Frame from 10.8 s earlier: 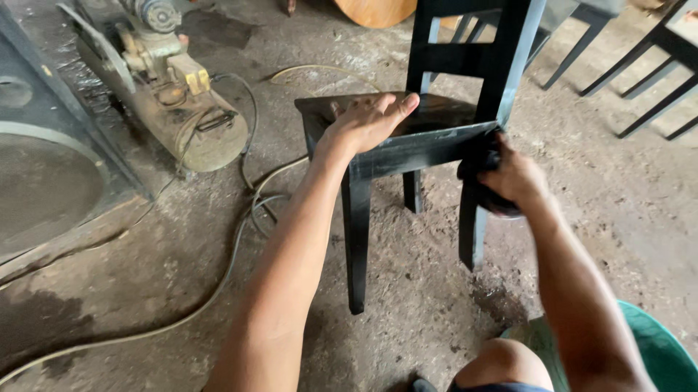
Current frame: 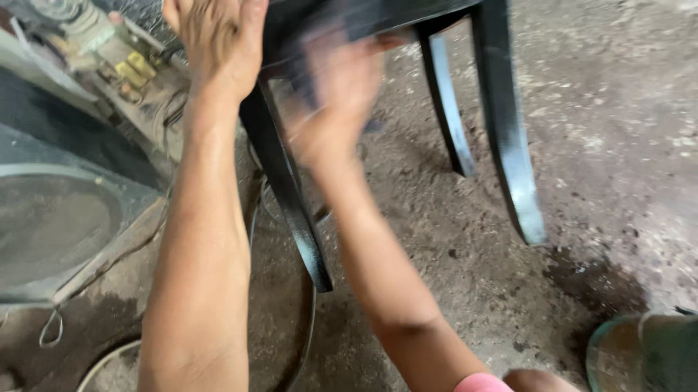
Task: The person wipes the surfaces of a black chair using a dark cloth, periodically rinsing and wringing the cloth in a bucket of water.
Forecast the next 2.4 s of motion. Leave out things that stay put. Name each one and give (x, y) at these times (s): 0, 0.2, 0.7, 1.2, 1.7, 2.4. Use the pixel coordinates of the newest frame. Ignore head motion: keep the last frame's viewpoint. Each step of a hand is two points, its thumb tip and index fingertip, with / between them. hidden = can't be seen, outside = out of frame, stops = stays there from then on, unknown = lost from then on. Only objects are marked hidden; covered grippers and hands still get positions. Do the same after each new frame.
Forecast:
black wooden chair: (376, 16) (364, 16) (361, 4) (350, 21) (334, 15) (327, 29)
dark cloth: (316, 71) (363, 115) (305, 113) (462, 14) (472, 4) (465, 6)
left hand: (250, 1)/outside (257, 2)/(249, 3) (246, 13)/(243, 9) (262, 21)/(244, 17) (261, 22)/(237, 23) (246, 32)/(237, 32)
right hand: (300, 100)/(324, 47) (391, 97)/(380, 85) (288, 104)/(318, 75) (482, 22)/outside (471, 61)/outside (452, 46)/outside

